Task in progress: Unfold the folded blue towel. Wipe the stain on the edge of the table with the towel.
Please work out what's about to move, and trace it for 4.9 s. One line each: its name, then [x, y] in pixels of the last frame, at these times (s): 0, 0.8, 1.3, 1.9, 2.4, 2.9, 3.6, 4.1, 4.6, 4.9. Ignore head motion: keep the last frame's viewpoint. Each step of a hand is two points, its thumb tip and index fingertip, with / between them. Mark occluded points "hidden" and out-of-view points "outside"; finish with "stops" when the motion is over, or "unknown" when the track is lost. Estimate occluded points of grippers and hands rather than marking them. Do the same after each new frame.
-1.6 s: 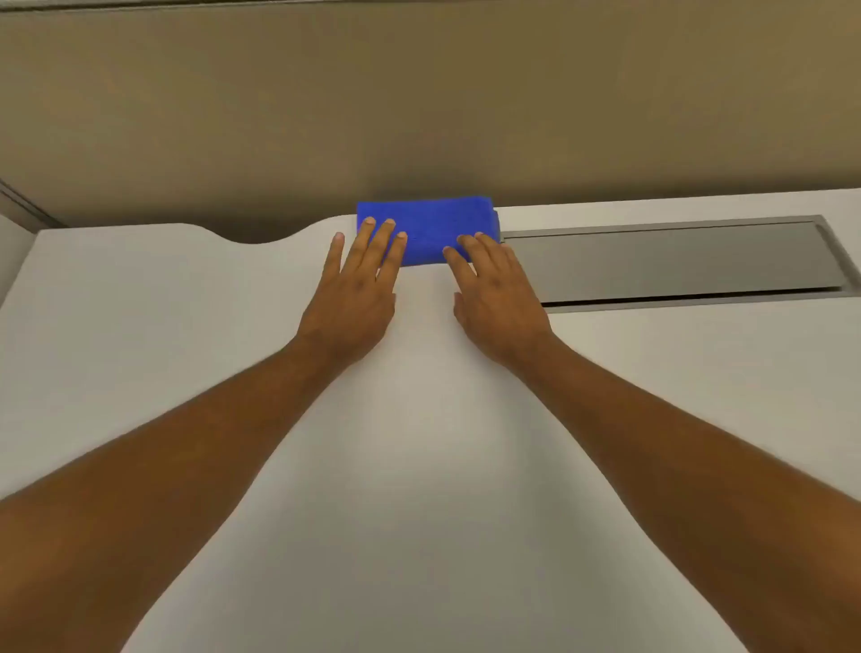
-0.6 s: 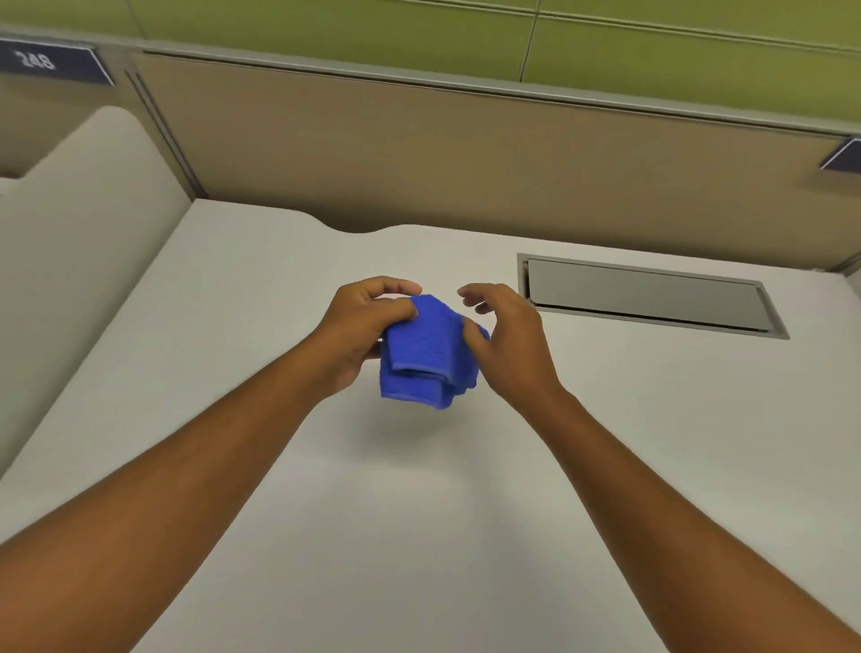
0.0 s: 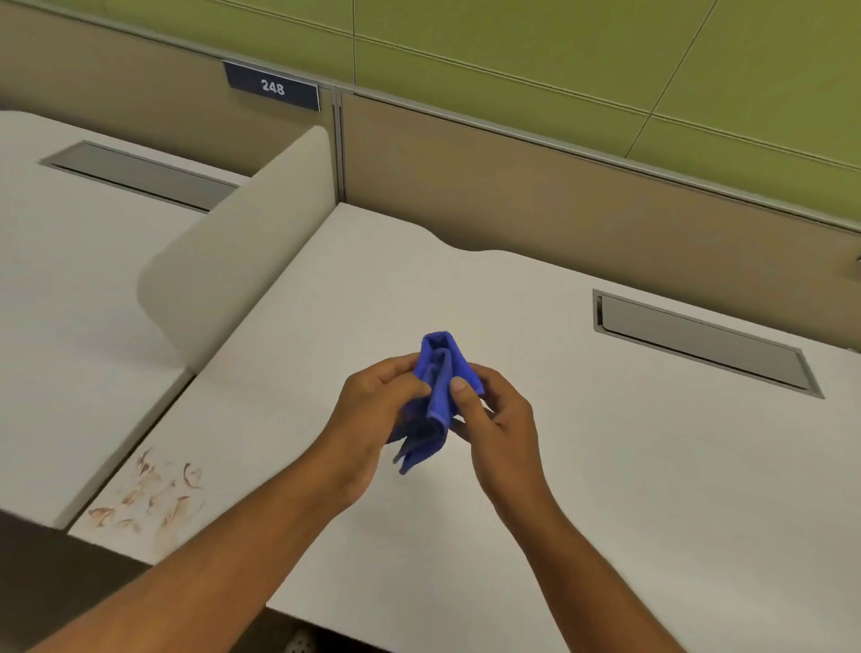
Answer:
blue towel: [437, 399] [328, 420] [344, 419] [334, 379] [331, 306] [306, 410] [269, 475] [272, 452] [205, 448] [202, 458]
left hand: [426, 384]/[446, 362] [300, 365]/[288, 349] [274, 325]/[283, 321] [265, 288]/[268, 289] [249, 282]/[264, 272] [200, 462]/[248, 444] [186, 573]/[131, 577] [263, 526]/[185, 578] [272, 518]/[178, 578] [292, 515]/[182, 580]
right hand: [460, 379]/[448, 365] [392, 419]/[357, 416] [410, 408]/[413, 403] [418, 376]/[421, 373] [411, 314]/[404, 316] [371, 465]/[357, 455] [220, 520]/[218, 465] [226, 478]/[213, 437] [152, 480]/[141, 441] [172, 489]/[137, 468]

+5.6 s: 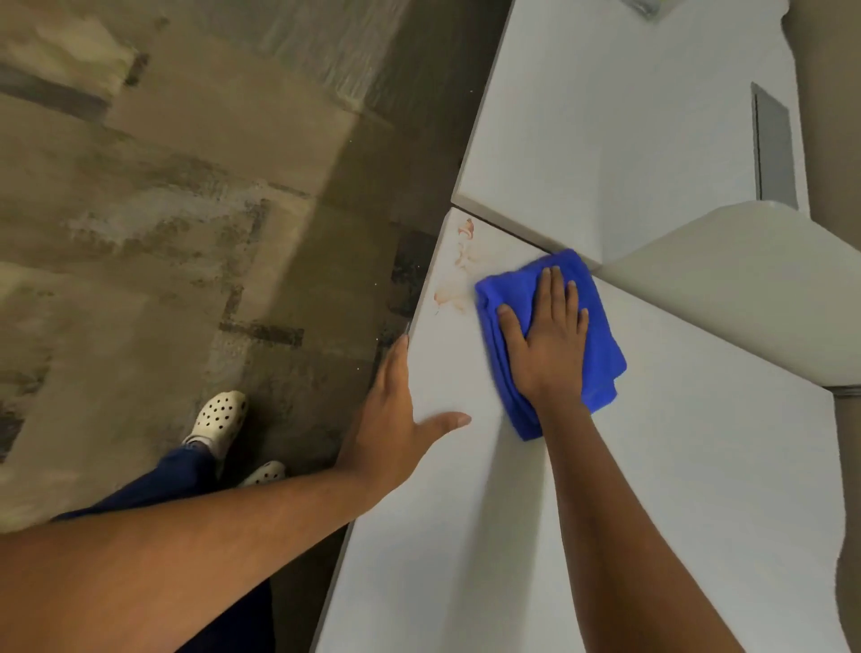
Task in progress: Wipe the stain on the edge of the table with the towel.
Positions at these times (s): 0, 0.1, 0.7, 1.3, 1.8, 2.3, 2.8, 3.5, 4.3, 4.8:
blue towel: [549, 341] [525, 307] [522, 323] [548, 338] [492, 273] [567, 318] [487, 266] [474, 268] [489, 286] [540, 303]
left hand: [471, 410]/[400, 331] [474, 413]/[400, 331] [457, 445]/[389, 356] [455, 443]/[394, 356] [456, 440]/[394, 355] [461, 452]/[397, 357] [469, 465]/[399, 358] [475, 480]/[398, 356] [463, 470]/[388, 359] [450, 455]/[385, 364]
right hand: [508, 302]/[551, 273] [479, 270]/[519, 240] [475, 307]/[496, 261] [511, 306]/[552, 285] [443, 245]/[471, 212] [532, 281]/[569, 263] [436, 242]/[459, 207] [426, 257]/[433, 220] [451, 264]/[474, 227] [516, 275]/[546, 252]

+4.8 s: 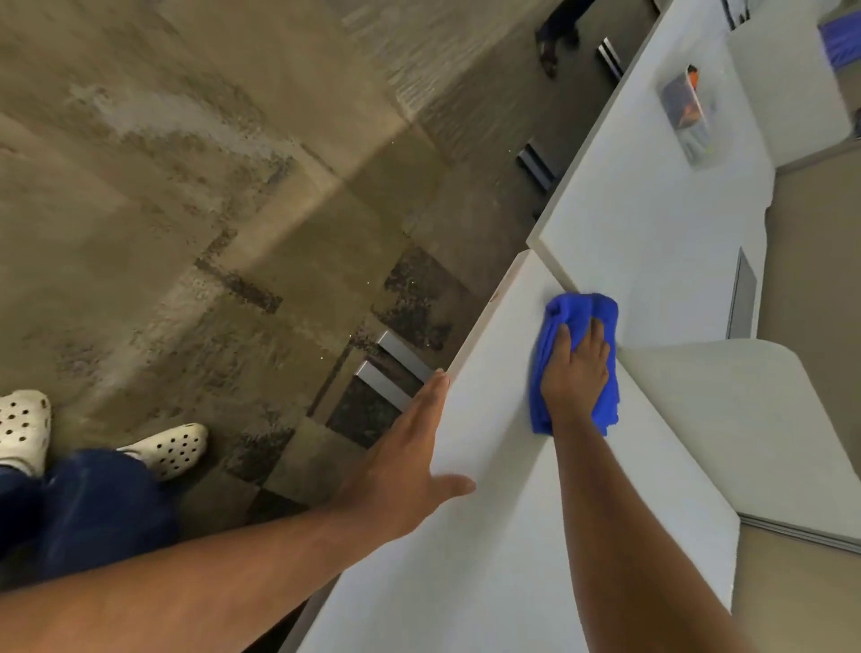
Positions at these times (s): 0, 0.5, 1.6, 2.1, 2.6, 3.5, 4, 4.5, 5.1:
blue towel: [576, 362] [583, 335] [510, 283] [536, 284] [496, 332] [517, 288] [531, 281] [502, 323] [522, 363]
right hand: [567, 329]/[593, 320] [579, 298]/[573, 307] [485, 266]/[504, 287] [518, 259]/[542, 261] [466, 334]/[479, 298] [490, 282]/[493, 270] [513, 260]/[528, 253] [465, 331]/[501, 282] [491, 353]/[533, 335]

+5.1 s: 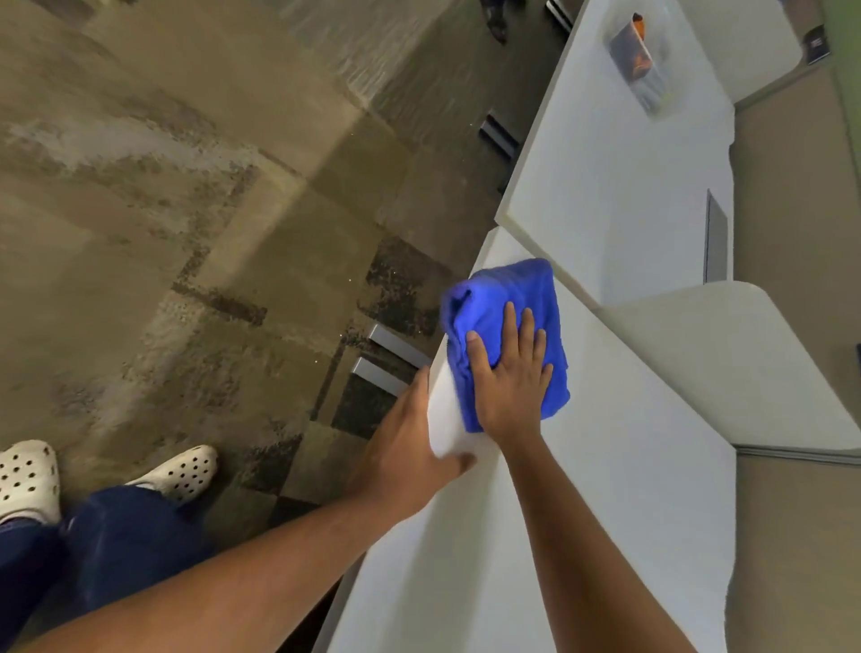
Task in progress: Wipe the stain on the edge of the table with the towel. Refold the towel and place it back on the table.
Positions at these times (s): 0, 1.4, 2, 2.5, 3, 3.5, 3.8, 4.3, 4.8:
blue towel: [506, 339] [511, 284] [493, 285] [502, 305] [512, 404] [499, 373] [501, 337] [655, 313] [587, 354]
left hand: [481, 455]/[430, 363] [476, 453]/[433, 366] [477, 453]/[439, 362] [469, 475]/[438, 372] [477, 347]/[452, 322] [501, 267]/[497, 270] [534, 240]/[529, 245] [666, 232]/[672, 235] [541, 286]/[557, 294]
right hand: [474, 334]/[513, 310] [459, 278]/[506, 243] [455, 293]/[451, 290] [466, 293]/[502, 265] [462, 374]/[514, 357] [553, 350]/[559, 311] [547, 334]/[550, 326] [683, 377]/[702, 372] [543, 430]/[563, 416]

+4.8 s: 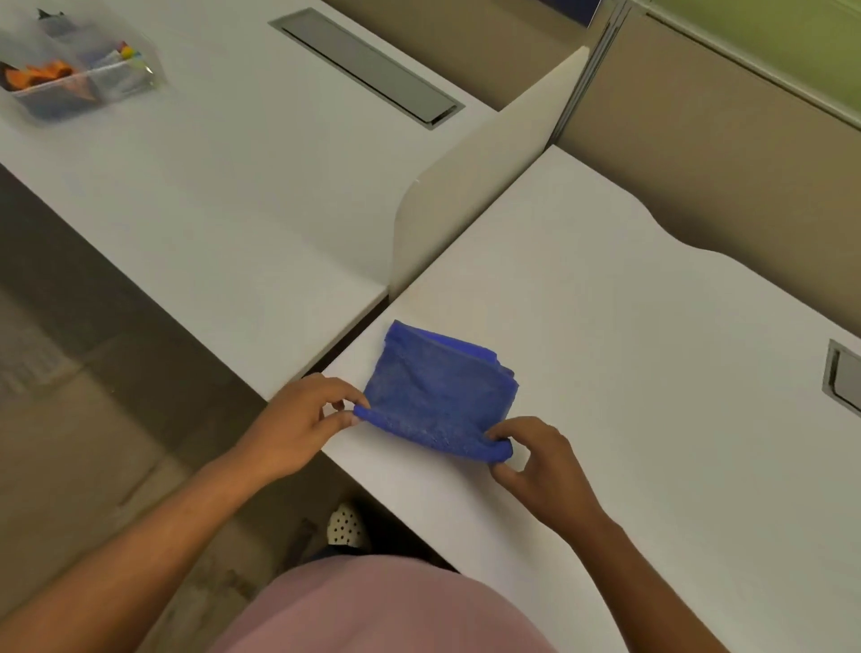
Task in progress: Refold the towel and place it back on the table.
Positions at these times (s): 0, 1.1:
blue towel: [436, 390] [442, 365]
left hand: [358, 417]/[371, 412] [393, 323]/[387, 320]
right hand: [492, 464]/[485, 444] [477, 401]/[477, 373]

